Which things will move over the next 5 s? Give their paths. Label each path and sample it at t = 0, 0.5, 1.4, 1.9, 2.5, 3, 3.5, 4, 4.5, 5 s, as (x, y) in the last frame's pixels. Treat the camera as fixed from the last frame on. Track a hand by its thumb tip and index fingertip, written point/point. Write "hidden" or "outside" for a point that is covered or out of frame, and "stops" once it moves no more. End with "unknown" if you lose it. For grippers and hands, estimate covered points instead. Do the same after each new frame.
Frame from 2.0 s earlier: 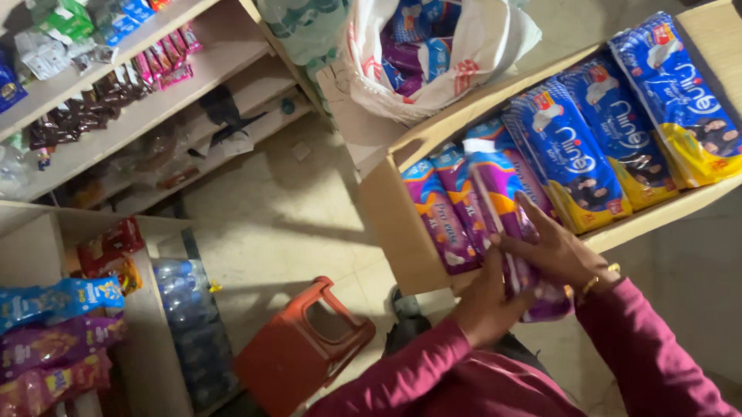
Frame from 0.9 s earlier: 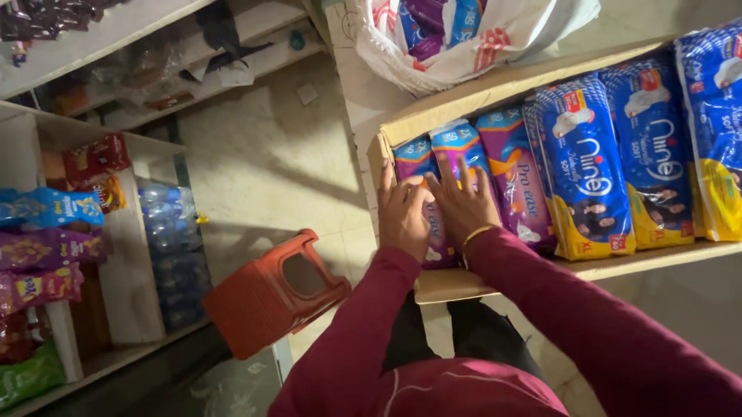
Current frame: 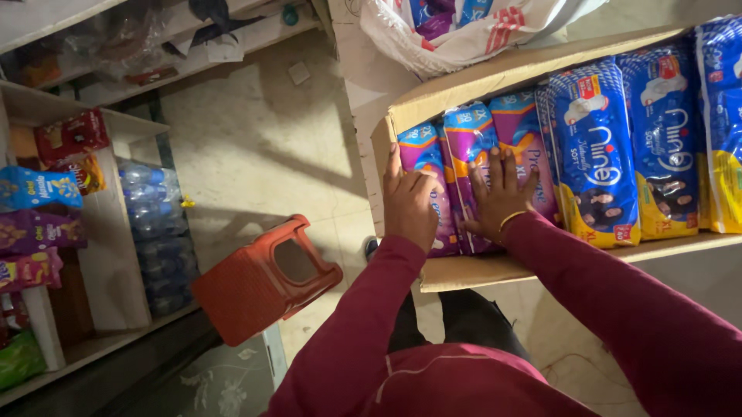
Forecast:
purple Pro-ease pad pack: hidden hidden hidden hidden outside (436, 13) (439, 15) outside outside (447, 26)
white woven sack: (464, 25) (464, 25) (464, 25) (464, 25) outside outside outside outside outside outside
left hand: (421, 196)/(433, 188) (430, 193)/(438, 192) (435, 197)/(435, 194) (431, 197)/(431, 184) (398, 40)/(398, 20) (446, 2)/outside (451, 16)/outside outside (299, 0)/outside (329, 45)/(363, 40)
right hand: (463, 223)/(473, 162) (466, 242)/(484, 199) (460, 239)/(472, 219) (470, 139)/(477, 127) (444, 70)/(456, 59) (447, 64)/(452, 60) (442, 68)/(447, 69) (442, 73)/(451, 68) (437, 43)/(474, 4) (451, 62)/outside

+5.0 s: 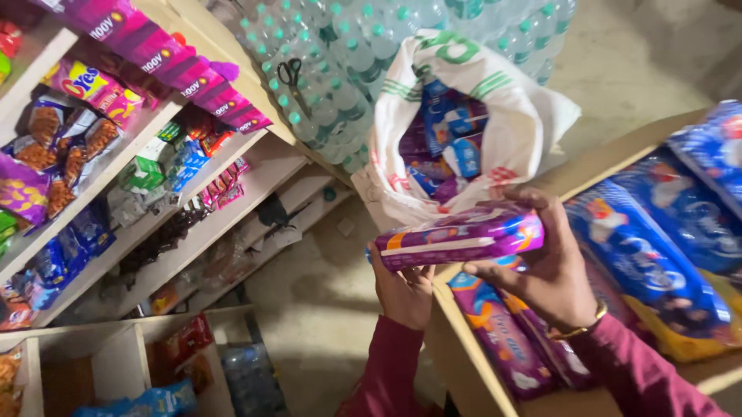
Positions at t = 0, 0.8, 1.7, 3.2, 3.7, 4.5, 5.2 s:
purple Pro-ease pad pack: (458, 237) (630, 364) (509, 346) (508, 344) (505, 352) (553, 350) (573, 356)
left hand: (371, 248)/(395, 234) (490, 269)/(492, 257) (461, 316)/(434, 292) (469, 310)/(438, 290) (451, 387)/(447, 376) (480, 378)/(471, 360) (468, 274)/(486, 270)
right hand: (472, 268)/(507, 196) (643, 340)/(592, 304) (522, 337)/(523, 320) (545, 338)/(543, 321) (426, 379)/(409, 369) (575, 350)/(534, 355) (623, 370)/(582, 382)

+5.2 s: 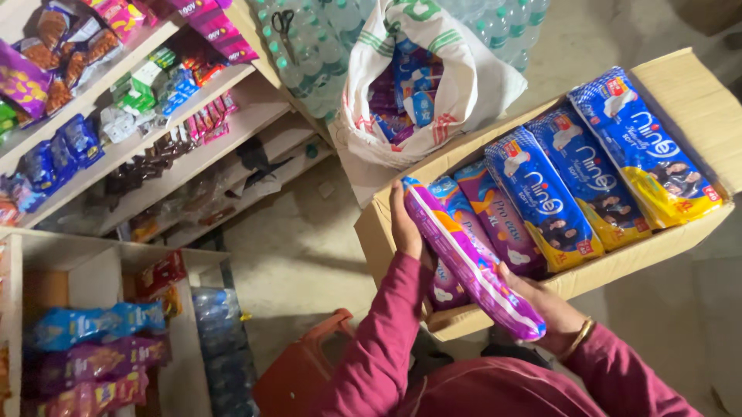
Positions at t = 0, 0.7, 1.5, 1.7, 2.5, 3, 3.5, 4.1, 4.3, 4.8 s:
purple Pro-ease pad pack: (470, 257) (455, 243) (425, 246) (426, 248) stops
open cardboard box of pad packs: (547, 197) (547, 197) (547, 197) (547, 197) (547, 197) (555, 194) (551, 201) (537, 207) (540, 206) (541, 219)
left hand: (398, 187)/(416, 189) (400, 227)/(386, 203) (401, 235)/(393, 206) (400, 233)/(393, 204) (395, 238)/(397, 213) (407, 233)/(403, 214) (416, 255)/(404, 230) (406, 265)/(406, 237) (410, 265)/(407, 239) (362, 257)/(378, 224)
right hand: (505, 270)/(477, 284) (458, 241)/(457, 237) (446, 287)/(422, 259) (440, 282)/(422, 252) (479, 275)/(485, 240) (472, 281)/(482, 259) (492, 267)/(513, 259) (479, 277)/(505, 269) (475, 275)/(503, 270) (456, 252)/(473, 253)

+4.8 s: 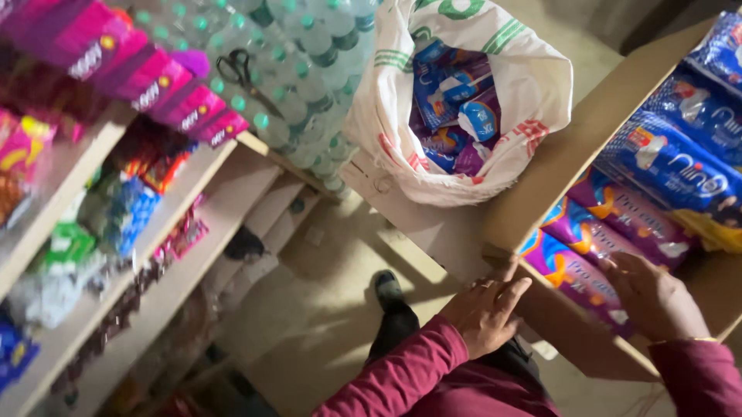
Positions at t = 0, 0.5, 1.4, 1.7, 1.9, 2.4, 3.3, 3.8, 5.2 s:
purple Pro-ease pad pack: hidden hidden hidden hidden hidden (469, 99) (441, 114) (484, 143) (442, 235)
left hand: (516, 322)/(524, 277) (415, 283)/(421, 254) (410, 153)/(412, 144) (407, 148)/(411, 140) (393, 153)/(396, 145) (390, 153)/(394, 148) (387, 171)/(405, 146) (430, 182)/(411, 117) (381, 250)/(392, 236)
right hand: (609, 267)/(614, 258) (494, 283)/(523, 263) (445, 151)/(458, 111) (441, 129)/(453, 92) (465, 100)/(468, 84) (459, 108)/(463, 108) (457, 147)/(468, 144) (563, 143)/(569, 158) (439, 234)/(444, 220)

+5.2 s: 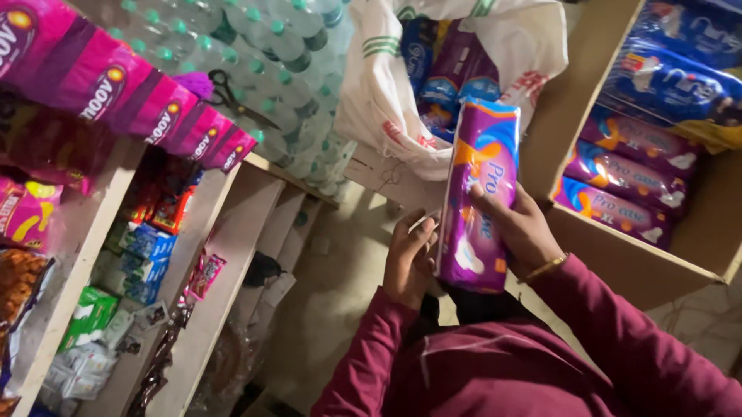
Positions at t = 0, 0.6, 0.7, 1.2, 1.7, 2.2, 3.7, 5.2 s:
purple Pro-ease pad pack: (481, 195) (576, 247) (602, 245) (646, 275) (610, 221) (634, 206) (707, 147) (643, 121)
left hand: (424, 225)/(426, 212) (560, 228)/(548, 213) (579, 237)/(561, 221) (633, 271)/(605, 251) (603, 219)/(584, 206) (624, 196)/(598, 191) (605, 190)/(607, 184) (597, 196)/(604, 192)
right hand: (480, 193)/(477, 180) (663, 243)/(599, 230) (718, 283)/(644, 249) (719, 330)/(678, 280) (737, 252)/(692, 243) outside/(734, 194) (708, 184)/(695, 98) (609, 139)/(578, 121)

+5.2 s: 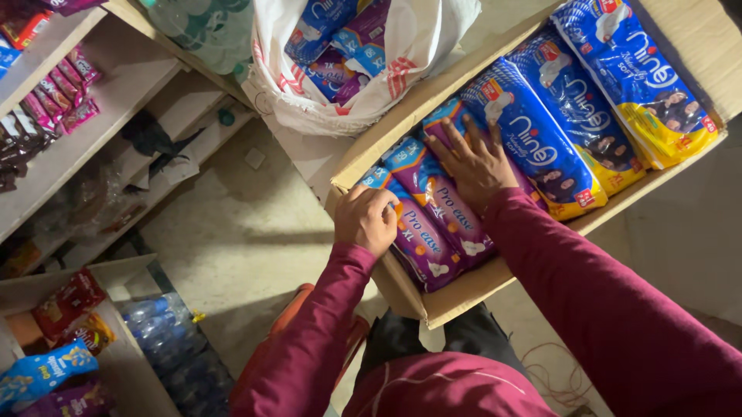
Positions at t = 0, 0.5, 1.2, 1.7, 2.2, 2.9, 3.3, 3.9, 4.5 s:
left hand: (388, 207)/(391, 205) (391, 204)/(392, 205) (506, 223)/(475, 155) (512, 216)/(479, 158) (490, 218)/(474, 167) (377, 275)/(372, 251) (298, 301)/(291, 274) (302, 245)/(293, 215) (282, 193)/(279, 164)
right hand: (451, 168)/(429, 135) (489, 217)/(484, 174) (504, 167)/(515, 117) (494, 164)/(506, 111) (494, 162)/(505, 107) (422, 262)/(434, 229) (332, 280)/(344, 245) (332, 221)/(345, 190) (289, 183)/(301, 146)

